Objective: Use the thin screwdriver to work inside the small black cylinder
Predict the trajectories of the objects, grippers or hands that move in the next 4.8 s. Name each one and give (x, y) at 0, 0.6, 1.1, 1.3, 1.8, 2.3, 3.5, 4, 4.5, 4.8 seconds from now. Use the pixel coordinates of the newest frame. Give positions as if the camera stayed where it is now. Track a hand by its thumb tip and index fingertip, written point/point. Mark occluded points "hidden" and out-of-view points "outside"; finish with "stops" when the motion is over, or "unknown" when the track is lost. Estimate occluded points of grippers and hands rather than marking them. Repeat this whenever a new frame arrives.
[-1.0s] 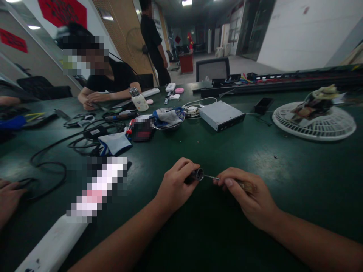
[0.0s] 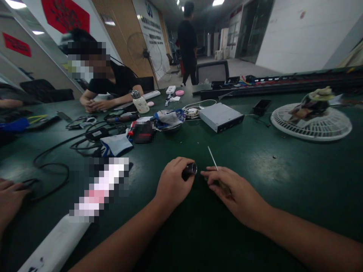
thin screwdriver with amber handle: (219, 173) (235, 163) (232, 166) (227, 167) (230, 172) (225, 190) (217, 173) (218, 172) (226, 164) (234, 158)
small black cylinder with silver rim: (190, 170) (205, 182) (206, 189) (207, 193) (195, 179) (195, 177) hidden hidden (205, 216) (197, 180)
small round dark insert cap: hidden hidden hidden hidden hidden hidden (206, 184) (206, 184) (212, 177) (216, 173)
left hand: (190, 173)/(195, 165) (208, 189)/(210, 174) (211, 195)/(212, 182) (211, 195)/(213, 185) (196, 180)/(197, 174) (195, 178)/(197, 174) unknown
right hand: (216, 188)/(210, 188) (218, 184)/(228, 184) (215, 186)/(227, 184) (213, 189)/(222, 183) (235, 179)/(220, 173) (218, 189)/(210, 193) (214, 191)/(210, 188) (214, 189)/(210, 186) (217, 179)/(217, 177) (218, 175)/(225, 168)

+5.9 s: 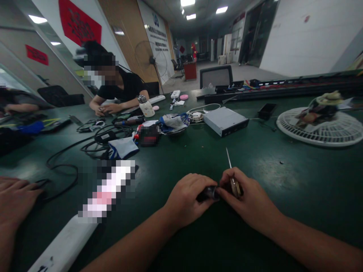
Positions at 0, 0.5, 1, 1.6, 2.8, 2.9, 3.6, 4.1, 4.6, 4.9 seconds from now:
thin screwdriver with amber handle: (232, 173) (239, 191) (229, 192) (231, 192) (227, 181) (228, 179) (238, 169) (238, 170) (238, 172) (235, 172)
small black cylinder with silver rim: (209, 193) (195, 179) (196, 182) (199, 184) (193, 174) (194, 175) (212, 196) (207, 189) (209, 192) (209, 195)
small round dark insert cap: hidden hidden hidden (207, 191) (218, 195) (218, 195) (217, 191) (215, 188) hidden hidden
left hand: (215, 198)/(217, 188) (199, 182)/(198, 175) (199, 185)/(201, 178) (199, 186)/(203, 181) (194, 177)/(199, 168) (196, 179)/(202, 169) (212, 199)/(222, 190) (211, 194)/(215, 183) (217, 199)/(217, 187) (219, 203)/(219, 189)
right hand: (221, 190)/(223, 187) (241, 191)/(225, 193) (226, 196)/(217, 196) (226, 189)/(218, 194) (225, 199)/(222, 199) (226, 198)/(223, 196) (224, 192)/(231, 187) (222, 192)/(230, 187) (224, 191)/(230, 188) (223, 193)/(225, 188)

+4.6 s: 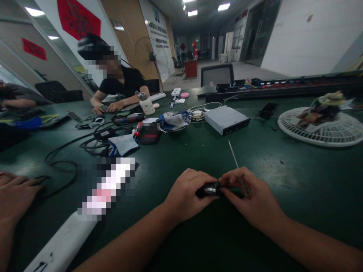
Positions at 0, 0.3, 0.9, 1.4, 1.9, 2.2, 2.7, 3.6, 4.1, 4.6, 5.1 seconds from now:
thin screwdriver with amber handle: (239, 170) (236, 170) (232, 169) (233, 169) (234, 169) (234, 169) (233, 168) (233, 168) (232, 170) (247, 186) (242, 192)
small black cylinder with silver rim: (209, 190) (210, 192) (211, 195) (211, 196) (212, 198) (211, 196) (211, 195) (212, 197) (212, 199) (204, 184) (203, 183)
left hand: (217, 197)/(217, 185) (219, 201)/(219, 187) (217, 199)/(222, 189) (217, 201)/(220, 190) (217, 197)/(220, 192) (216, 197)/(219, 192) (216, 195)/(218, 192) (217, 198)/(220, 193) (216, 199)/(221, 195) (206, 187)/(210, 181) (206, 187)/(209, 180)
right hand: (225, 189)/(230, 186) (224, 191)/(225, 186) (224, 191)/(223, 183) (221, 191)/(221, 179) (219, 195)/(222, 180) (221, 193)/(223, 180) (220, 197)/(223, 180) (221, 194)/(223, 180) (220, 198)/(221, 180) (261, 186)/(239, 191) (240, 191)/(230, 199)

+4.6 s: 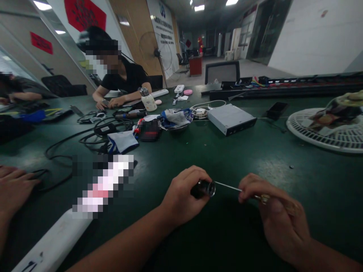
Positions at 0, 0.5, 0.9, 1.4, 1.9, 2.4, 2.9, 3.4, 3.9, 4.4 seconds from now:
thin screwdriver with amber handle: (254, 196) (248, 202) (247, 197) (247, 193) (242, 192) (239, 178) (228, 184) (238, 179) (242, 176) (239, 176)
small black cylinder with silver rim: (205, 188) (203, 187) (204, 186) (205, 186) (204, 186) (200, 181) (200, 176) (203, 178) (212, 191) (212, 193)
small round dark insert cap: hidden hidden hidden hidden hidden (213, 186) (219, 186) (224, 187) (222, 191) hidden
left hand: (206, 191)/(212, 185) (207, 191)/(211, 184) (206, 190)/(210, 183) (206, 191)/(212, 184) (204, 188)/(211, 185) (196, 182)/(207, 177) (198, 180)/(207, 169) (203, 185)/(207, 166) (217, 202)/(217, 187) (216, 203)/(217, 190)
right hand: (271, 197)/(245, 201) (246, 201)/(234, 208) (247, 195)/(233, 201) (248, 187)/(234, 198) (237, 187)/(227, 197) (233, 187)/(224, 185) (231, 201)/(224, 202) (233, 194)/(232, 198) (227, 194)/(232, 193) (226, 193)/(228, 189)

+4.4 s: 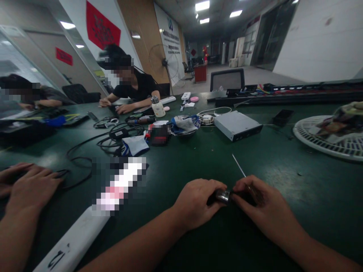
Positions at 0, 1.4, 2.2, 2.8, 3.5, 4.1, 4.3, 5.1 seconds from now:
thin screwdriver with amber handle: (247, 180) (248, 206) (245, 196) (246, 200) (236, 187) (250, 182) (258, 179) (257, 180)
small black cylinder with silver rim: (221, 196) (210, 188) (208, 185) (209, 186) (207, 181) (217, 187) (223, 193) (216, 189)
left hand: (225, 205)/(226, 193) (208, 190)/(215, 185) (209, 188)/(215, 184) (208, 185)/(215, 184) (208, 185)/(214, 174) (216, 191)/(224, 179) (223, 197)/(229, 185) (216, 193)/(222, 184)
right hand: (234, 196)/(236, 193) (244, 202)/(237, 215) (244, 193)/(236, 204) (240, 196)/(236, 209) (233, 202)/(230, 203) (241, 200)/(246, 200) (239, 196)/(252, 197) (246, 188)/(238, 180)

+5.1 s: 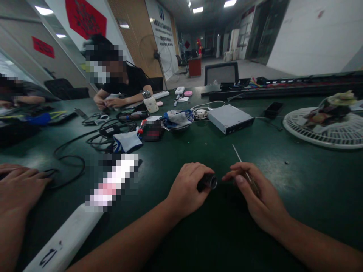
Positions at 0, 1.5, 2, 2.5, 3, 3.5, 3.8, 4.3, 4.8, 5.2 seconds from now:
thin screwdriver with amber handle: (246, 170) (238, 188) (230, 184) (227, 182) (242, 180) (238, 184) (239, 185) (234, 180) (239, 179) (235, 192)
small black cylinder with silver rim: (208, 181) (204, 177) (199, 173) (201, 175) (214, 187) (213, 189) (214, 192) (217, 196) (204, 179) (201, 181)
left hand: (208, 185)/(214, 176) (202, 178)/(210, 172) (199, 175)/(205, 169) (201, 177)/(207, 170) (214, 191)/(220, 180) (218, 195)/(222, 181) (220, 197)/(223, 183) (219, 196)/(226, 190) (204, 181)/(209, 175) (202, 181)/(206, 177)
right hand: (236, 177)/(229, 171) (236, 184)/(228, 192) (223, 189)/(219, 193) (227, 192)/(218, 191) (231, 188)/(231, 192) (228, 193)/(230, 196) (229, 191)/(231, 196) (225, 194)/(227, 190) (236, 183)/(224, 180) (231, 194)/(220, 193)

